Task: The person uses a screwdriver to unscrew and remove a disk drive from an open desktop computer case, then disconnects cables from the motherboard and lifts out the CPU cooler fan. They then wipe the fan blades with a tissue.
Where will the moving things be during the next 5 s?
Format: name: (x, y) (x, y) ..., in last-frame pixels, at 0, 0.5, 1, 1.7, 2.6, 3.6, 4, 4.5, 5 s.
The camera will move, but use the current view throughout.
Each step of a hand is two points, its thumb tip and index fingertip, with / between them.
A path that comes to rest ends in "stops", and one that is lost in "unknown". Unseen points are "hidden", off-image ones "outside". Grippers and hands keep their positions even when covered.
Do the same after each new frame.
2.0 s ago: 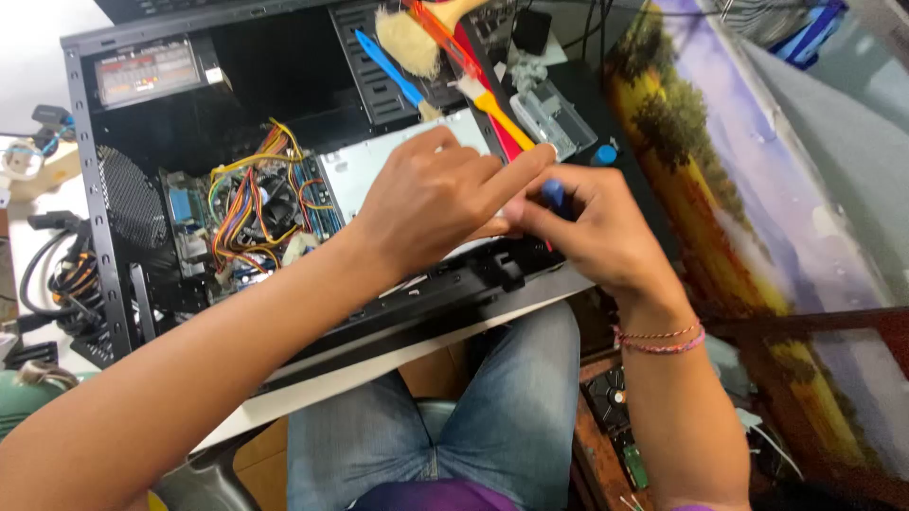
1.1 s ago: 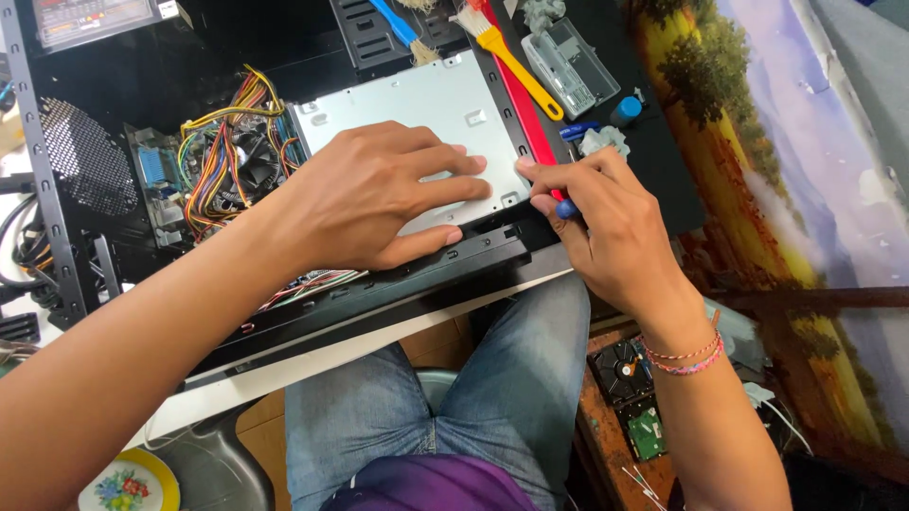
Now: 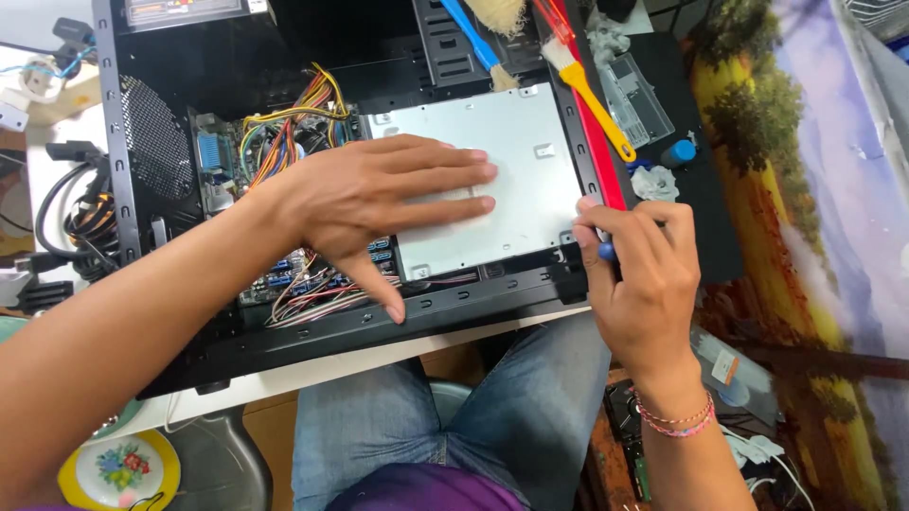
blue-handled screwdriver: (606, 251) (606, 252) (603, 257) (597, 260) (603, 257) (604, 254) (606, 256) (661, 241) (625, 200)
silver disk drive: (477, 182) (471, 183) (470, 182) (475, 182) (461, 174) (461, 169) (459, 170) (461, 169) (467, 167)
left hand: (399, 328)/(489, 199) (386, 302)/(482, 227) (436, 233)/(501, 225) (392, 243)/(491, 225) (509, 263)/(527, 221) stops
right hand: (576, 228)/(586, 218) (574, 228)/(581, 216) (570, 228)/(580, 219) (572, 232)/(580, 216) (562, 232)/(569, 218) (568, 240)/(569, 224) (564, 239)/(571, 225) (622, 200)/(620, 185) (632, 168)/(623, 181)

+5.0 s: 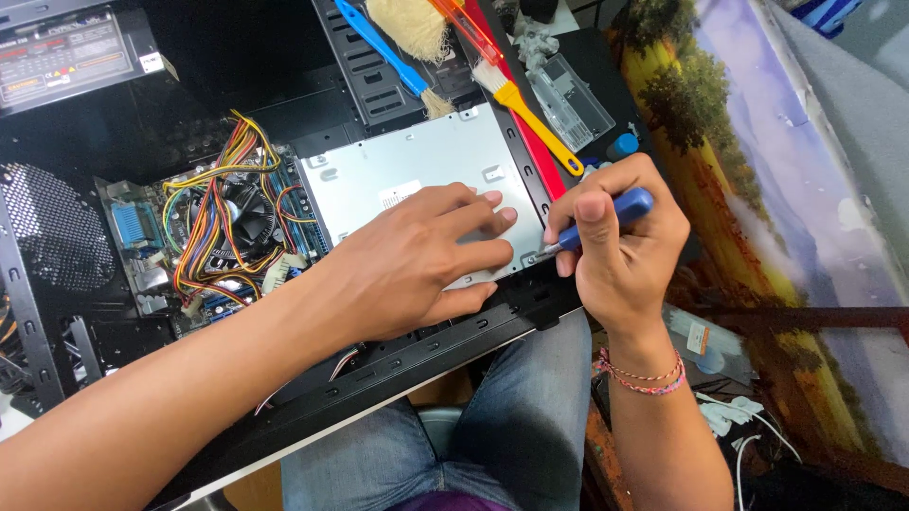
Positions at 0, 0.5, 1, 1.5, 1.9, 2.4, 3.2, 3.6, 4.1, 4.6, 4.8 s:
blue-handled screwdriver: (594, 224) (585, 223) (582, 227) (582, 229) (582, 229) (586, 233) (566, 245) (570, 234) stops
left hand: (486, 299)/(499, 260) (487, 294)/(500, 258) (487, 297)/(501, 259) (479, 296)/(513, 262) stops
right hand: (597, 195)/(588, 203) (570, 202)/(575, 212) (569, 209)/(572, 216) (561, 205)/(567, 217) (559, 207)/(562, 218) (567, 219)/(569, 231) (577, 222)/(544, 228) (540, 220)/(528, 205) (556, 218)/(543, 189) (537, 221)/(559, 227) (530, 220)/(568, 180)

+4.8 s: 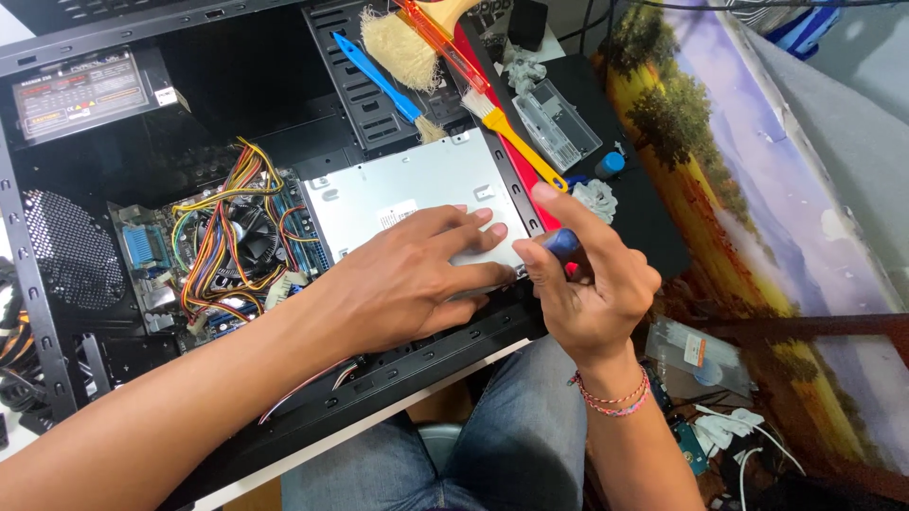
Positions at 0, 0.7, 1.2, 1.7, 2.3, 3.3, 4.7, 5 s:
right hand: (516, 234)/(550, 197) (516, 244)/(543, 220) (554, 239)/(541, 209) (533, 233)/(582, 221) (539, 232)/(558, 217) (530, 241)/(543, 208) (538, 242)/(538, 211) (534, 247)/(535, 224)

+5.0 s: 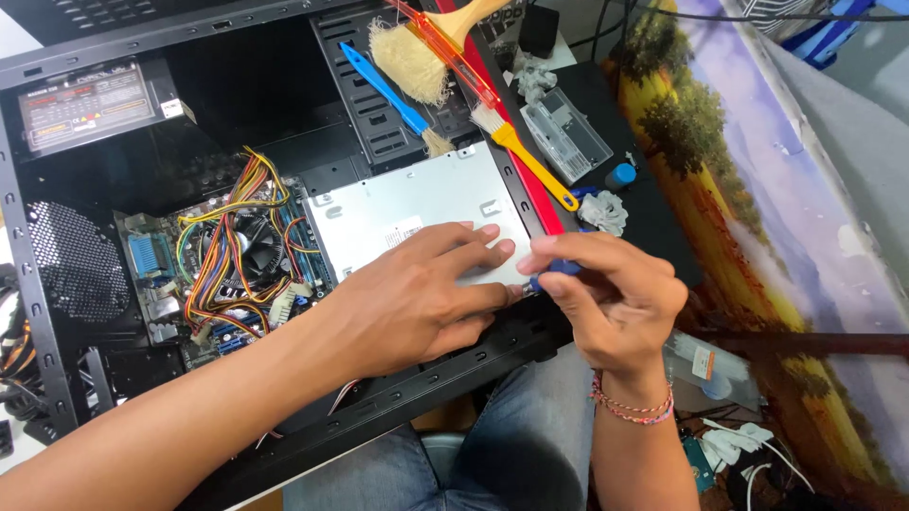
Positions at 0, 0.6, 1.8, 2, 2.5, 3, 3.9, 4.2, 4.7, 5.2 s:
blue-handled screwdriver: (550, 274) (552, 275) (549, 282) (551, 279) (554, 275) (677, 271) (571, 266) (556, 271) (557, 281) (646, 270)
silver disk drive: (423, 243) (424, 243) (425, 245) (428, 245) (426, 251) (431, 264) (421, 254) (418, 247) (421, 247) (426, 250)
right hand: (544, 268)/(545, 245) (558, 264)/(553, 244) (554, 274)/(547, 252) (545, 266)/(550, 250) (544, 261)/(554, 246) (728, 257)/(729, 233) (581, 251)/(577, 234) (564, 269)/(565, 243) (539, 276)/(548, 258) (693, 264)/(678, 239)

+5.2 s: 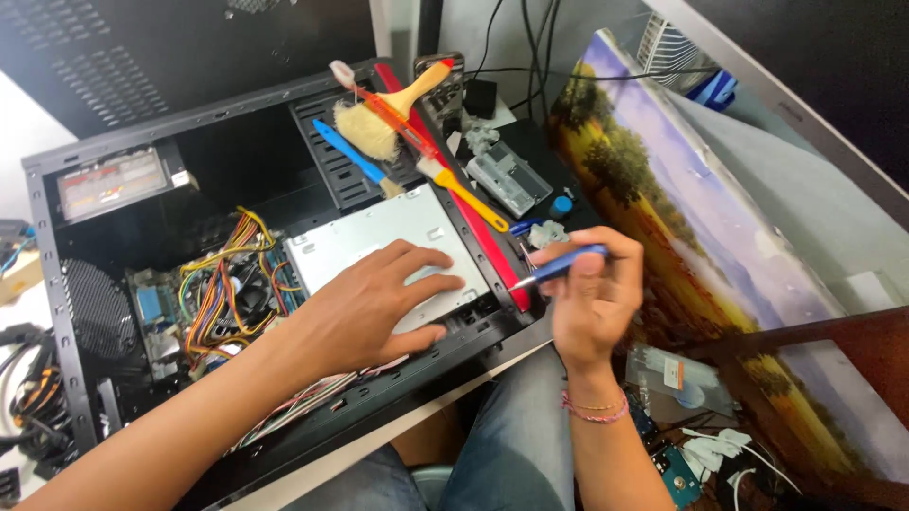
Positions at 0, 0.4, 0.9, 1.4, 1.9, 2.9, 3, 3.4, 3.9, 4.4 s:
blue-handled screwdriver: (560, 265) (597, 228) (514, 176) (506, 173) (521, 163) (503, 231) (505, 227) (452, 266) (442, 271) (460, 244)
left hand: (439, 336)/(458, 288) (477, 265)/(491, 223) (488, 180)/(485, 166) (490, 176)/(486, 165) (492, 179)/(504, 150) (423, 266)/(420, 233) (414, 274)/(408, 227) (399, 281)/(407, 244) (382, 283)/(404, 272) (418, 349)/(396, 238)
right hand: (590, 255)/(582, 239) (606, 215)/(613, 211) (513, 182)/(518, 167) (506, 178)/(509, 163) (533, 168)/(535, 153) (513, 222)/(511, 210) (480, 232)/(477, 222) (401, 279)/(417, 266) (406, 294)/(399, 289) (432, 243)/(440, 228)

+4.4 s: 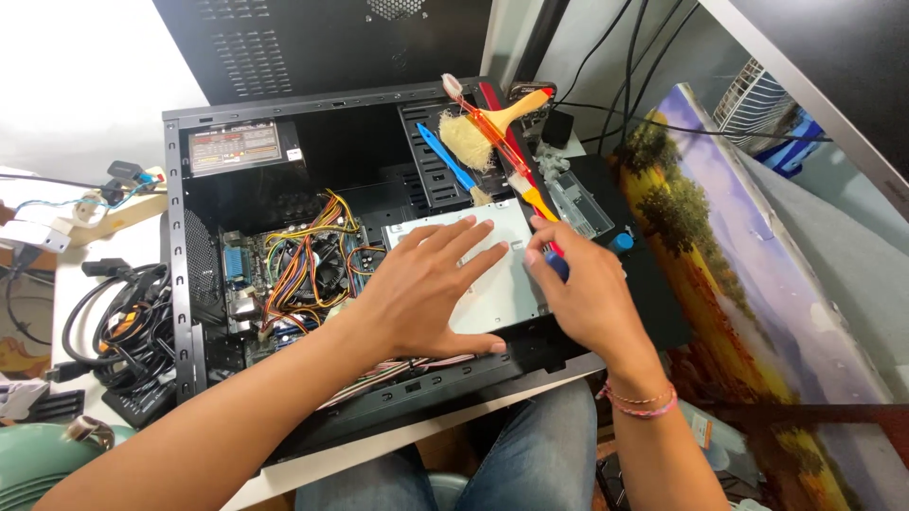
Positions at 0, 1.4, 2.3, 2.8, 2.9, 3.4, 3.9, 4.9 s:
blue-handled screwdriver: (555, 261) (541, 225) (534, 229) (524, 227) (523, 227) (522, 224) (534, 218) (526, 223)
silver disk drive: (472, 273) (469, 296) stops
left hand: (502, 350)/(501, 243) (503, 365)/(498, 248) stops
right hand: (529, 255)/(538, 243) (513, 224)/(513, 213) (511, 229)/(511, 220) (511, 231)/(514, 224) (512, 231)/(513, 225) (510, 227)/(519, 222) (507, 218)/(522, 216) (511, 227)/(516, 224)

